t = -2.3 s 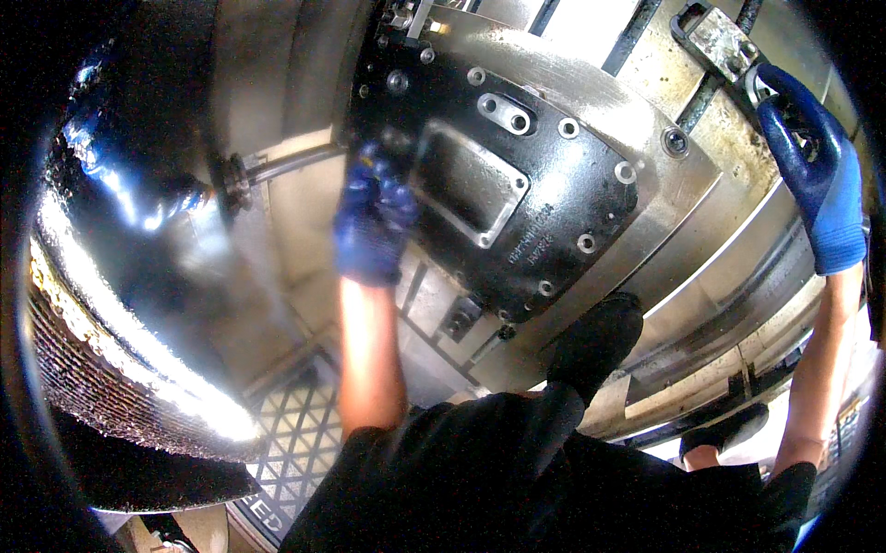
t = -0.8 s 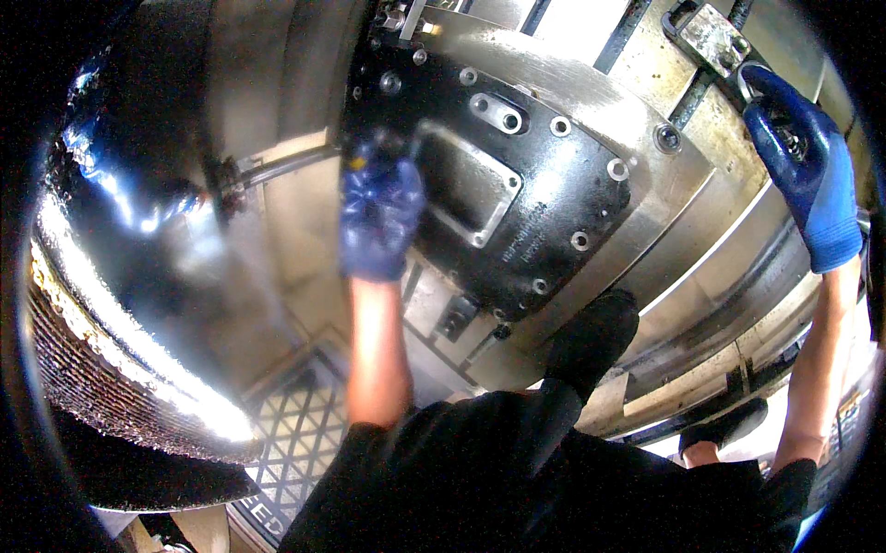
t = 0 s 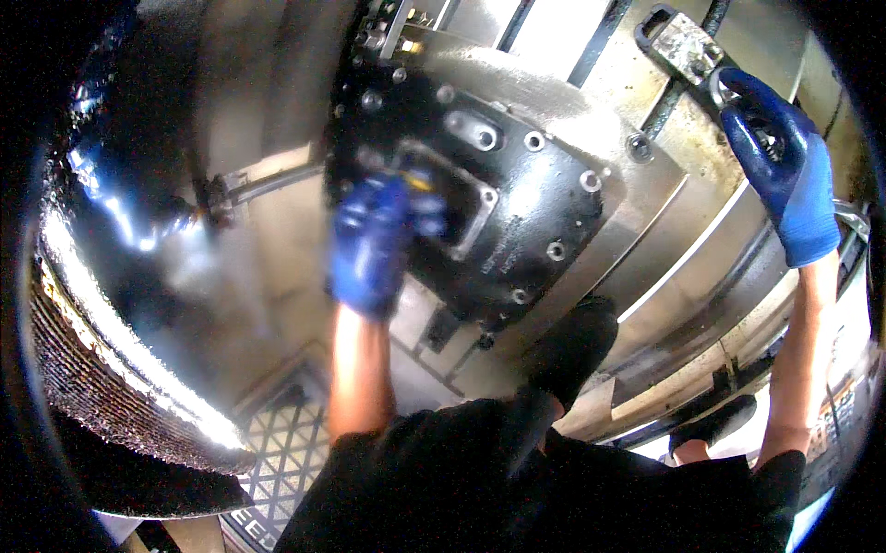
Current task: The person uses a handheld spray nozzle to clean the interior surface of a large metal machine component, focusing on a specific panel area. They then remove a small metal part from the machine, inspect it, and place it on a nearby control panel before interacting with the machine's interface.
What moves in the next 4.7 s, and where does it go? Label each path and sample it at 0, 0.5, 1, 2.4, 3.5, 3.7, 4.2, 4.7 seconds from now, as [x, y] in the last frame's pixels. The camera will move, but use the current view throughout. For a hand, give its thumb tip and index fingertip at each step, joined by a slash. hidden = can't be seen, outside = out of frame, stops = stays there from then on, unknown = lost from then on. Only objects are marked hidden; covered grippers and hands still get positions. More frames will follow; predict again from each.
handheld jog pendant with handwheel: [699, 58] [696, 68] [715, 56] [618, 362] [633, 307] [631, 291] [656, 287] [677, 290]
small yellow-handled torx key: [417, 181] [470, 182] [529, 185] stops
left hand: [397, 195]/[410, 180] [487, 209]/[490, 205] [541, 258]/[541, 230] [632, 403]/[621, 293] [637, 312]/[633, 260] [585, 283]/[628, 248] [614, 267]/[647, 239] [690, 346]/[673, 256]
right hand: [735, 118]/[732, 80] [728, 131]/[766, 78] [728, 92]/[725, 76] [654, 413]/[648, 393] [701, 396]/[695, 377] [708, 382]/[708, 362] [722, 350]/[719, 327] [715, 346]/[714, 317]

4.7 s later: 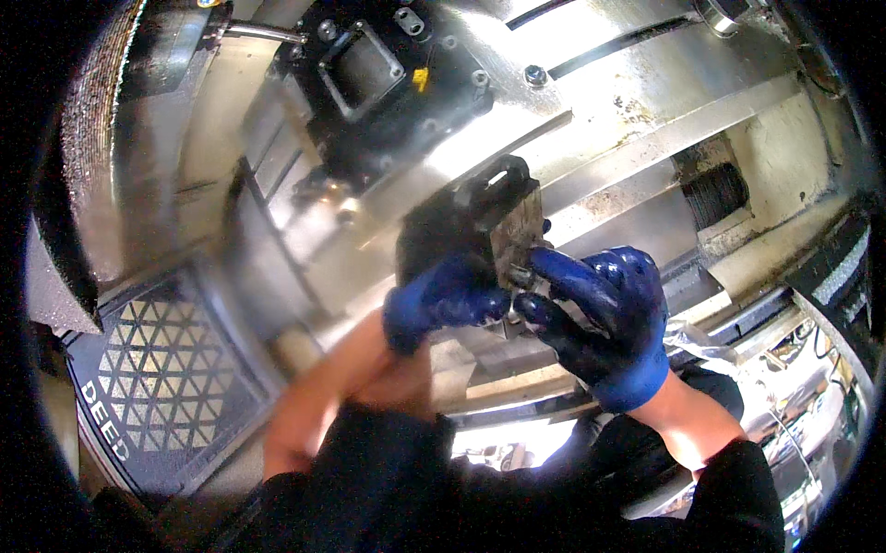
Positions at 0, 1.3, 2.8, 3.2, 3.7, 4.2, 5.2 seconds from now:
handheld jog pendant with handwheel: [509, 232] [498, 204] [495, 202] [485, 211] [490, 207] [498, 212] [494, 202]
left hand: [512, 303]/[522, 204] [479, 200]/[523, 177] [506, 277]/[527, 185] [489, 290]/[529, 189] [519, 293]/[525, 181] [516, 285]/[530, 195] [515, 297]/[526, 188]
right hand: [540, 311]/[542, 270] [554, 316]/[558, 284] [538, 317]/[551, 275] [547, 299]/[560, 243] [541, 294]/[545, 238] [546, 301]/[556, 255] [541, 296]/[549, 249]

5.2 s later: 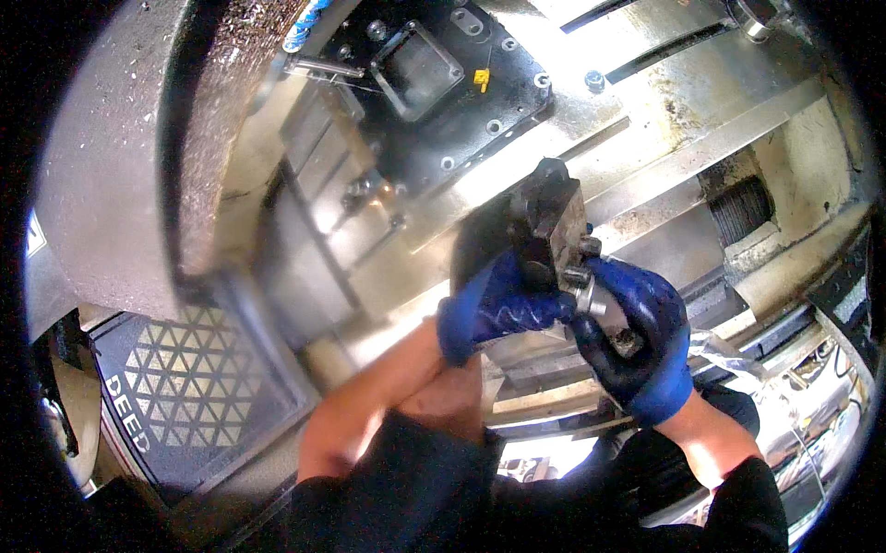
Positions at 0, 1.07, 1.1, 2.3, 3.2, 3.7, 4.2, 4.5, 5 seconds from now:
handheld jog pendant with handwheel: [556, 238] [560, 245] [559, 242] [545, 236] [560, 256] [558, 261] [539, 242] [540, 244] [558, 258]
left hand: [571, 318]/[581, 225] [571, 318]/[584, 221] [570, 316]/[584, 220] [567, 305]/[565, 223] [562, 335]/[583, 243] [565, 335]/[579, 228] [553, 315]/[570, 231] [562, 319]/[573, 234] [558, 342]/[570, 234]
right hand: [594, 317]/[603, 279] [602, 300]/[614, 270] [607, 296]/[620, 266] [586, 311]/[604, 254] [586, 328]/[594, 281] [592, 336]/[592, 287] [579, 317]/[594, 257] [581, 317]/[597, 262] [585, 317]/[597, 298]

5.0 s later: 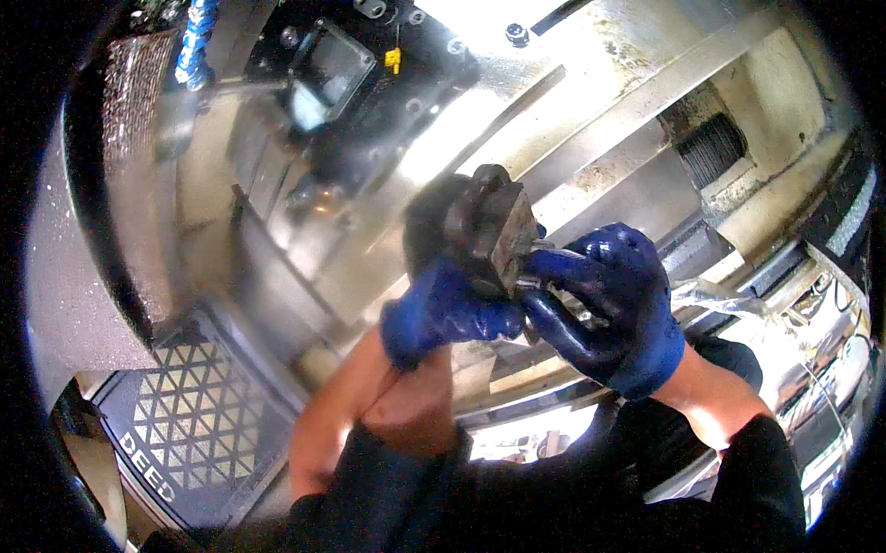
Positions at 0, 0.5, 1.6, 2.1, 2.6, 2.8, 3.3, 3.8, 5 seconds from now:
handheld jog pendant with handwheel: [498, 238] [484, 225] [530, 256] [545, 269] [557, 268] [561, 266] [559, 274] [555, 271] [550, 265]
left hand: [514, 329]/[514, 207] [501, 299]/[490, 181] [211, 89]/[201, 73] [198, 84]/[205, 78] [211, 66]/[211, 57] [204, 63]/[201, 58] [204, 72]/[209, 65] stops
right hand: [539, 297]/[548, 275] [532, 299]/[540, 235] [549, 317]/[558, 248] [567, 298]/[574, 248] [576, 290]/[580, 249] [576, 285]/[579, 247] [581, 284]/[585, 252] [579, 292]/[587, 256] [566, 297]/[580, 247]

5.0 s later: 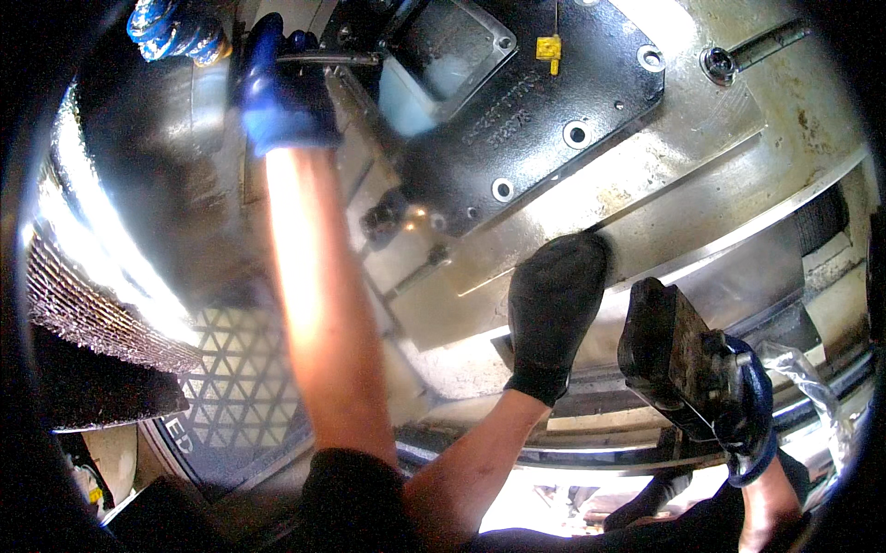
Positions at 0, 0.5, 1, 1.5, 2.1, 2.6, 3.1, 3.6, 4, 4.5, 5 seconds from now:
left hand: [266, 32]/[270, 26] [267, 36]/[273, 26] [262, 43]/[265, 32] [263, 44]/[265, 33] [261, 43]/[267, 30] [267, 46]/[265, 33] [267, 46]/[267, 31] [267, 46]/[269, 34] [268, 47]/[263, 34] [266, 46]/[265, 37] [261, 52]/[259, 32]

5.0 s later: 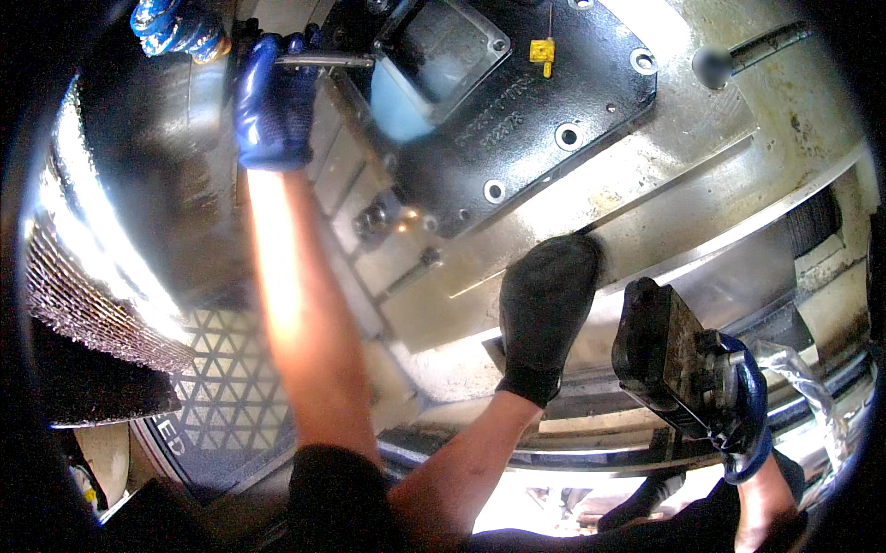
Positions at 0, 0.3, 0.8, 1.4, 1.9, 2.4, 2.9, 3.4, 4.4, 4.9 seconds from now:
handheld jog pendant with handwheel: [673, 359] [673, 358] [664, 346] [666, 384] [663, 350] [660, 354] stops
left hand: [261, 52]/[259, 32] [266, 38]/[262, 29] [334, 118]/[338, 90] [664, 362]/[670, 339] [355, 139]/[342, 105] [293, 42]/[275, 28] [262, 61]/[263, 49] [265, 51]/[261, 40] [263, 54]/[263, 45] [264, 57]/[263, 49]
right hand: [680, 420]/[711, 340] [678, 412]/[708, 337] [667, 437]/[703, 334] [655, 439]/[690, 359] [669, 436]/[698, 334] [680, 391]/[695, 342] [683, 392]/[695, 338] [687, 402]/[700, 338] [681, 409]/[700, 340] [682, 408]/[696, 342]

